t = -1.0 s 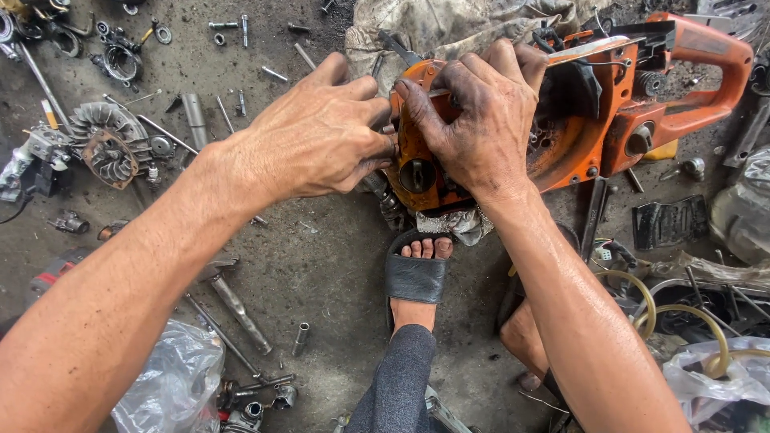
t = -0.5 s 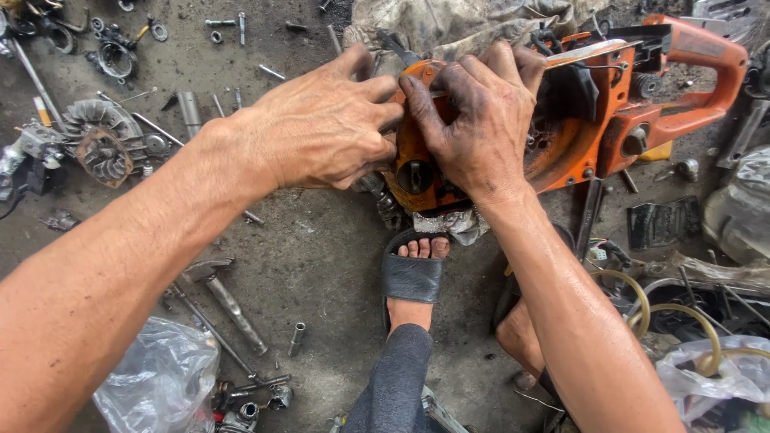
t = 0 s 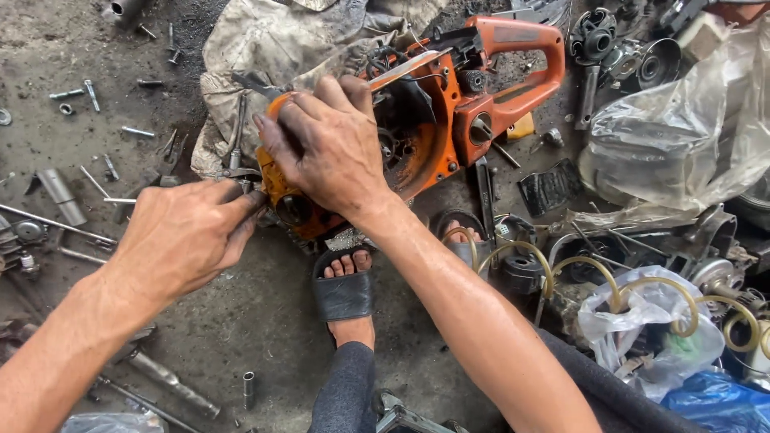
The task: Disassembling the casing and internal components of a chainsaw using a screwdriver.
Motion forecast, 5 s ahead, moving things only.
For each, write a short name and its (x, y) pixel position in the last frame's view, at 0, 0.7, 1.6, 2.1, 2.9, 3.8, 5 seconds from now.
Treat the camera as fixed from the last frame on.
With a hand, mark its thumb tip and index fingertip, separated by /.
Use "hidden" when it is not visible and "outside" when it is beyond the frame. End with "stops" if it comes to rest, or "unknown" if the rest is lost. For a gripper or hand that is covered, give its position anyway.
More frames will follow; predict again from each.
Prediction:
orange chainsaw body: (409, 126) (402, 122) (384, 129) (382, 132) (366, 130) (389, 127) (359, 134)
thin metal screwdriver tool: (180, 200) (241, 232) (206, 196) (175, 168) (171, 212) (186, 209) (185, 231)
left hand: (255, 215)/(241, 213) (251, 235)/(238, 216) (201, 200)/(266, 173) (198, 181)/(228, 202) (241, 200)/(246, 189) (249, 202)/(256, 196) (189, 233)/(189, 212)
right hand: (258, 120)/(285, 127) (250, 110)/(285, 126) (245, 108)/(285, 132) (252, 110)/(290, 138) (241, 106)/(285, 134) (252, 112)/(289, 135) (242, 104)/(282, 113)

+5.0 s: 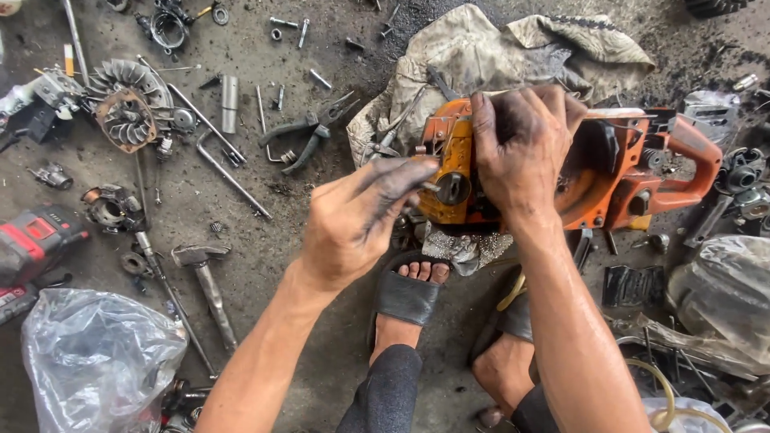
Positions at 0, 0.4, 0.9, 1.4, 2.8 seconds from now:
orange chainsaw body: (565, 166) (554, 162) (555, 165) (561, 164) (597, 181)
thin metal screwdriver tool: (421, 185) (439, 154) (469, 182) (476, 190) hidden
left hand: (419, 188)/(440, 171) (431, 165)/(440, 134) (439, 180)/(468, 164) (434, 172)/(482, 170) (485, 218)/(470, 208)
right hand: (476, 96)/(493, 117) (471, 93)/(487, 118) (470, 96)/(485, 112) (473, 95)/(487, 116) (426, 202)/(422, 168)

